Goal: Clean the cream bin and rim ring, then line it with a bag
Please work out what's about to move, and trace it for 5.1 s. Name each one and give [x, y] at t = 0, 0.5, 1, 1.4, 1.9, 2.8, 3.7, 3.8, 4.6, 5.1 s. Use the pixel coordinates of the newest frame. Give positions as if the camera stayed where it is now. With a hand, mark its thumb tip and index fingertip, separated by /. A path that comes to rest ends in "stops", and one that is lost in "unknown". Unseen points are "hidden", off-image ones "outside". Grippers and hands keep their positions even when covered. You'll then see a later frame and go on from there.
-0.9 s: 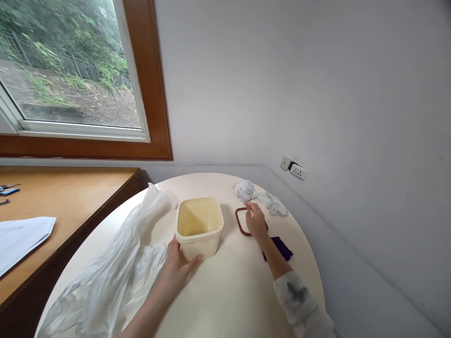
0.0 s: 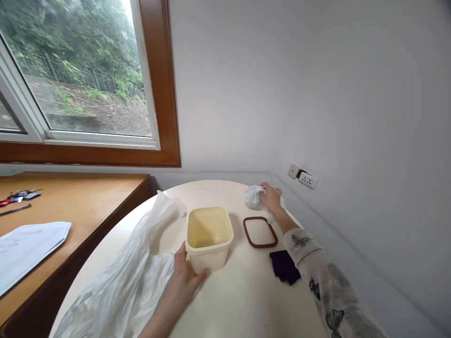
white plastic bag with paper scraps: [259, 199] [282, 239] outside outside outside outside outside outside outside outside
small cream bin: [209, 238] [208, 250] stops
left hand: [206, 266]/[189, 240] [190, 283]/[176, 260] [225, 298]/[223, 307] [204, 311]/[209, 310] [206, 315]/[203, 314] [203, 308]/[199, 315] [197, 319]/[195, 324] [194, 314]/[194, 319] [195, 307]/[196, 319] [203, 322]/[200, 331]
right hand: [264, 192]/[261, 188] [286, 217]/[279, 211] [238, 300]/[226, 280] [221, 308]/[212, 303] [218, 320]/[220, 320] [223, 327]/[216, 333] outside outside outside [223, 328]/[224, 335]

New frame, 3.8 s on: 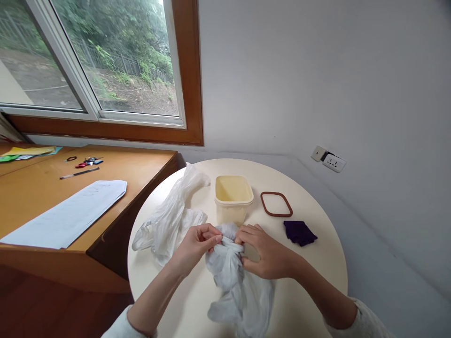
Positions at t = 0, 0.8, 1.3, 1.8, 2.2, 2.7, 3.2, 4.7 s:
white plastic bag with paper scraps: [237, 279] [233, 280] [234, 271] [227, 261] [228, 260] [226, 255] [224, 254] [223, 243]
left hand: [224, 236]/[222, 241] [224, 231]/[223, 241] [230, 241]/[227, 248] [226, 234]/[223, 239] [229, 247]/[226, 250] [222, 233]/[219, 243] [223, 238]/[219, 247] [199, 221]/[199, 226]
right hand: [246, 258]/[244, 255] [231, 260]/[243, 257] [243, 250]/[244, 251] [240, 252]/[239, 253] [244, 259]/[237, 261] [242, 260]/[241, 260] [237, 258]/[238, 260] [243, 247]/[257, 256]

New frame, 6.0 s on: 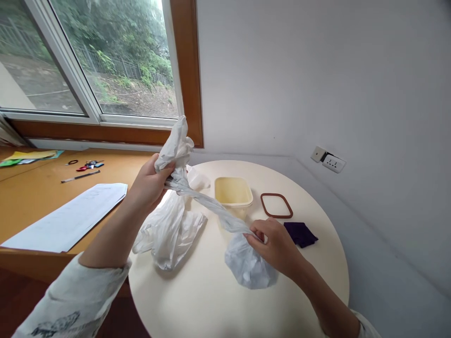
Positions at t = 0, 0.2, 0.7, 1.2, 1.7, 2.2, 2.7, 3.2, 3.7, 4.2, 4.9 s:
white plastic bag with paper scraps: [229, 225] [222, 211] [224, 215] [224, 218] [219, 213] [207, 183] [220, 180] [229, 168] [238, 169] [228, 208] [206, 211]
small cream bin: [233, 199] [233, 199] [233, 199] [233, 199] [235, 195] [232, 192] [247, 180] stops
right hand: [250, 235]/[261, 242] [252, 239]/[265, 247] [245, 189]/[246, 194] [237, 164]/[233, 170] [239, 204]/[244, 207] [232, 176]/[232, 173] [237, 136]/[239, 141] [291, 126]/[287, 122] [333, 124]/[337, 118] [307, 137]/[305, 133] [252, 220]/[244, 217]

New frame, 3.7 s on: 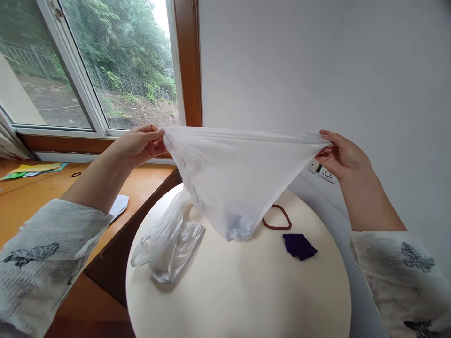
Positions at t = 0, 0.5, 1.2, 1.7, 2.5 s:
white plastic bag with paper scraps: [236, 178] [226, 216] [205, 220] [205, 216] [205, 212]
left hand: [168, 133]/[160, 135] [192, 180]/[201, 173] [213, 145]/[209, 154] [200, 147]/[199, 154] [202, 133]/[199, 142]
right hand: [321, 137]/[324, 132] [297, 149]/[295, 146] [250, 229]/[242, 226] [255, 219]/[255, 224] [263, 219]/[261, 217]

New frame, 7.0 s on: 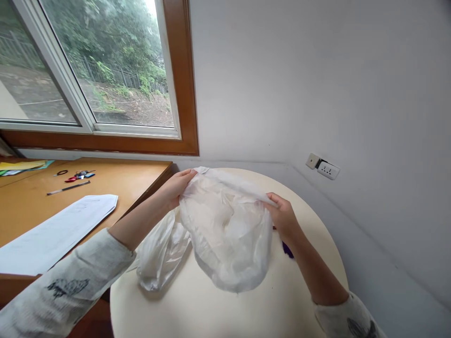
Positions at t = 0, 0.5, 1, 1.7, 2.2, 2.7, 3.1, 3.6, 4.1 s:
white plastic bag with paper scraps: [228, 228] [230, 218] [230, 224] [230, 225] [231, 234] [231, 234] [229, 234] [230, 231] [234, 231]
left hand: [202, 172]/[202, 177] [208, 186]/[205, 191] [198, 211]/[196, 210] [208, 245]/[220, 247] [214, 280]/[217, 284] unknown
right hand: [259, 204]/[254, 199] [256, 195]/[252, 202] [259, 222]/[255, 219] [260, 232]/[257, 219] [263, 260]/[257, 265] [266, 247]/[260, 245] [248, 229]/[255, 200] [261, 228]/[259, 216] [265, 222]/[265, 204]

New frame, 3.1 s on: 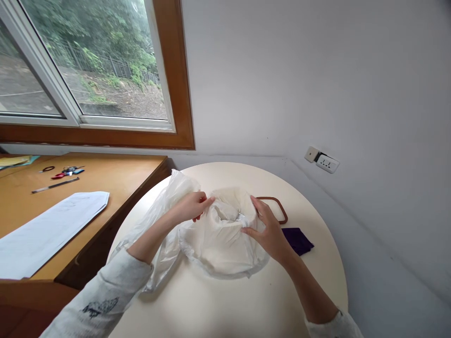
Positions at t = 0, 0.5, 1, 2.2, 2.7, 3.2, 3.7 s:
white plastic bag with paper scraps: [225, 233] [227, 230] [231, 230] [230, 239] [226, 240] [225, 244] [226, 250]
small cream bin: [231, 223] [231, 223] [231, 223] [228, 225] [225, 233] [224, 236] [225, 238]
left hand: [216, 197]/[205, 206] [204, 190]/[195, 200] [221, 222]/[224, 209] [191, 227]/[192, 231] [214, 191]/[204, 200] [210, 187]/[204, 196] unknown
right hand: [245, 227]/[253, 197] [259, 226]/[258, 213] [264, 220]/[264, 201] [243, 195]/[248, 200] [227, 190]/[226, 194] [226, 190]/[232, 196] [231, 194]/[236, 202]

